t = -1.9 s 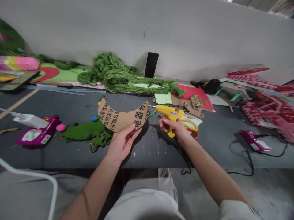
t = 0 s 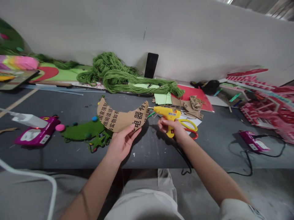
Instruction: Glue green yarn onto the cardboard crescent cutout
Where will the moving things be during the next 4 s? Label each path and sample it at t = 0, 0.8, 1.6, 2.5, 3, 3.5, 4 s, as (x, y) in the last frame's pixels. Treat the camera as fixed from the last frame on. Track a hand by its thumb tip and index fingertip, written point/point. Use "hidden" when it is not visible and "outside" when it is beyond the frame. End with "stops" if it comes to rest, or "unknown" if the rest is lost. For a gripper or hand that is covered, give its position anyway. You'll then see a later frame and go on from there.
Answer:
cardboard crescent cutout: (123, 120) (122, 120) (133, 102) (137, 103) stops
yellow hot glue gun: (169, 114) (165, 117) (171, 116) (161, 123) stops
left hand: (134, 126)/(129, 116) (134, 125)/(129, 115) (128, 102)/(127, 98) (133, 103)/(134, 100) stops
right hand: (162, 121)/(163, 124) (160, 125)/(163, 128) (168, 124)/(167, 127) (159, 133)/(160, 134) (159, 129)/(160, 133) (160, 131)/(160, 134) (159, 133)/(162, 137)

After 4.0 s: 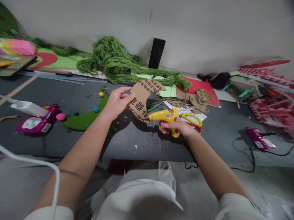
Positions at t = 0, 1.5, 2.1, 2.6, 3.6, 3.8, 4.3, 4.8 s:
left hand: (136, 95)/(135, 90) (138, 97)/(137, 90) (133, 96)/(133, 92) stops
right hand: (163, 126)/(164, 130) (164, 120)/(164, 125) (164, 124)/(167, 126) (163, 125)/(168, 128) (164, 125)/(170, 128) (164, 124)/(170, 127) (164, 126)/(163, 128) (163, 125)/(162, 127)

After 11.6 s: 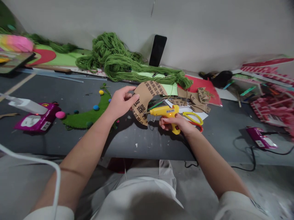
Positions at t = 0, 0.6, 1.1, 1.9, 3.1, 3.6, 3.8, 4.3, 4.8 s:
cardboard crescent cutout: (144, 97) (143, 95) (145, 96) (144, 96) (132, 87) (129, 107) (132, 110) stops
yellow hot glue gun: (167, 112) (165, 114) (166, 113) (167, 113) (177, 106) (183, 106) stops
left hand: (139, 96)/(139, 90) (138, 95)/(138, 89) (140, 97)/(140, 90) (140, 96)/(140, 91) (134, 95)/(127, 90) (142, 113)/(140, 108) (143, 116)/(139, 108) (145, 119)/(141, 110) (145, 122)/(143, 115)
right hand: (163, 121)/(164, 125) (161, 122)/(162, 126) (162, 121)/(163, 125) (162, 122)/(167, 125) (168, 112)/(168, 116) (175, 110)/(172, 114) (175, 110)/(171, 115) (178, 109)/(172, 115) (177, 110)/(171, 116)

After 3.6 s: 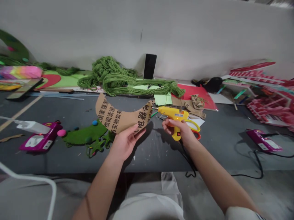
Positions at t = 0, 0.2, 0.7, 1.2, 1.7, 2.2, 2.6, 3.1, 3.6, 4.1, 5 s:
cardboard crescent cutout: (124, 121) (128, 124) (128, 127) (128, 126) (130, 126) (129, 126) (127, 127) (132, 128) (130, 128) (128, 127) (127, 126)
yellow hot glue gun: (175, 116) (174, 116) (175, 116) (174, 116) (177, 115) (174, 118) (171, 120) stops
left hand: (137, 125)/(135, 120) (139, 129)/(135, 121) (141, 131)/(137, 122) (141, 133)/(138, 127) (137, 131)/(136, 122) (138, 130)/(137, 124) (140, 129)/(135, 122) (143, 130)/(140, 124) (142, 129)/(137, 122) (141, 129)/(135, 120) (139, 128)/(133, 119)
right hand: (168, 120)/(166, 124) (168, 121)/(165, 125) (170, 120)/(166, 125) (170, 120)/(166, 126) (171, 120)/(168, 125) (166, 122)/(169, 131) (163, 124)/(169, 132) (163, 125)/(166, 130) stops

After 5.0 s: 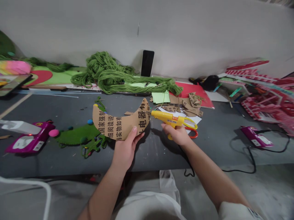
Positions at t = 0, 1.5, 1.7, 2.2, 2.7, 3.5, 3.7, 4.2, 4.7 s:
yellow hot glue gun: (170, 119) (172, 115) (171, 115) (170, 115) (169, 116) (166, 115) stops
right hand: (162, 124)/(164, 128) (164, 120)/(162, 122) (164, 120)/(162, 124) (167, 118)/(162, 125) (169, 120)/(164, 126) (169, 116)/(162, 122) (167, 116)/(161, 123) (168, 115)/(162, 122) (167, 115)/(162, 121)

